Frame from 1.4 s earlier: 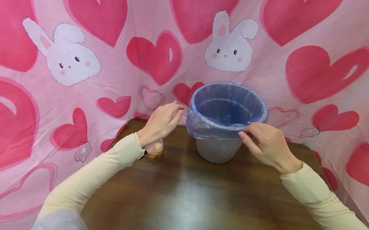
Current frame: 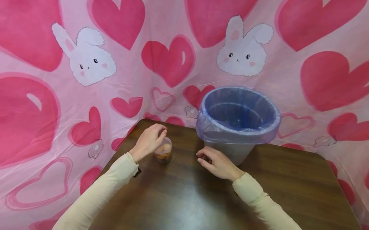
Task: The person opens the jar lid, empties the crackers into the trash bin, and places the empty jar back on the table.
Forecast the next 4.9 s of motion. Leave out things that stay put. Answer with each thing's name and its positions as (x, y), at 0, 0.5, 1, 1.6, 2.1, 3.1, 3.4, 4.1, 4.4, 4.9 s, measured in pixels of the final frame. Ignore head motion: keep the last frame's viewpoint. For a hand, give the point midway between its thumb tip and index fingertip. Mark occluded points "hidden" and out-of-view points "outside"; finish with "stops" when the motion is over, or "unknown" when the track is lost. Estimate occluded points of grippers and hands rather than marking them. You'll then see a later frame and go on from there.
clear plastic jar of crackers: (164, 153) (164, 153) (164, 153) (164, 153) (164, 153) (164, 154) (164, 154) (167, 154) (168, 156) (169, 158)
translucent round jar lid: (164, 146) (164, 146) (164, 146) (164, 146) (164, 146) (164, 146) (164, 147) (167, 148) (168, 150) (169, 152)
left hand: (165, 132) (160, 135) (159, 137) (160, 138) (162, 141) (164, 143) (164, 144) (166, 145) (167, 146) (169, 149)
right hand: (198, 161) (189, 154) (183, 147) (176, 144) (172, 144) (168, 148) (168, 149) (172, 150) (173, 151) (174, 154)

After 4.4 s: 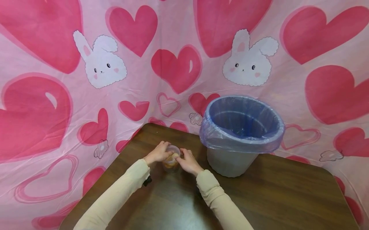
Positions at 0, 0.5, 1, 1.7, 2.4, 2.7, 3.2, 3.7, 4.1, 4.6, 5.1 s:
clear plastic jar of crackers: (171, 159) (172, 162) (174, 164) (175, 165) (176, 167) (177, 168) (181, 168) (182, 169) (184, 170) stops
translucent round jar lid: (172, 153) (173, 155) (175, 158) (175, 160) (176, 161) (177, 161) (181, 163) (182, 164) (184, 164) stops
left hand: (171, 150) (172, 153) (175, 156) (175, 156) (176, 157) (177, 158) (178, 159) (180, 161) (181, 162) stops
right hand: (177, 155) (178, 158) (180, 160) (178, 159) (179, 160) (181, 160) (185, 162) (187, 162) (189, 163) stops

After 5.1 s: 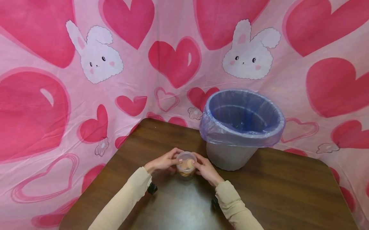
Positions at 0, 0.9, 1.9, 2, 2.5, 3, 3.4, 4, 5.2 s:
clear plastic jar of crackers: (186, 167) (189, 169) (195, 173) (196, 173) (198, 176) (201, 177) (203, 178) (206, 180) (213, 184)
translucent round jar lid: (186, 162) (189, 163) (195, 167) (196, 168) (199, 170) (201, 172) (203, 173) (207, 175) (214, 179)
left hand: (182, 159) (186, 158) (192, 164) (192, 165) (195, 167) (197, 168) (200, 171) (203, 173) (211, 177)
right hand: (191, 159) (194, 160) (201, 164) (201, 164) (204, 166) (207, 166) (209, 167) (212, 169) (220, 173)

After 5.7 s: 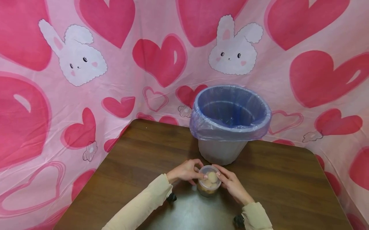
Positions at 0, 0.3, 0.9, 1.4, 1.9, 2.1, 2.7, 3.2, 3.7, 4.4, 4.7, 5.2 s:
clear plastic jar of crackers: (209, 182) (211, 183) (213, 184) (214, 185) (214, 185) (214, 184) (214, 184) (214, 184) stops
translucent round jar lid: (209, 178) (211, 179) (214, 180) (214, 180) stops
left hand: (206, 176) (208, 177) (210, 178) (211, 178) (211, 178) (211, 178) (211, 178) (214, 174) (220, 182) stops

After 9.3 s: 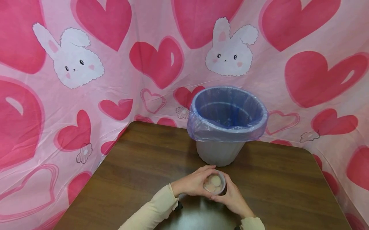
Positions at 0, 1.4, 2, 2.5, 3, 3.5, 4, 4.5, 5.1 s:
left hand: (217, 187) (215, 186) (216, 186) (216, 187) (215, 187) (212, 185) (211, 184) stops

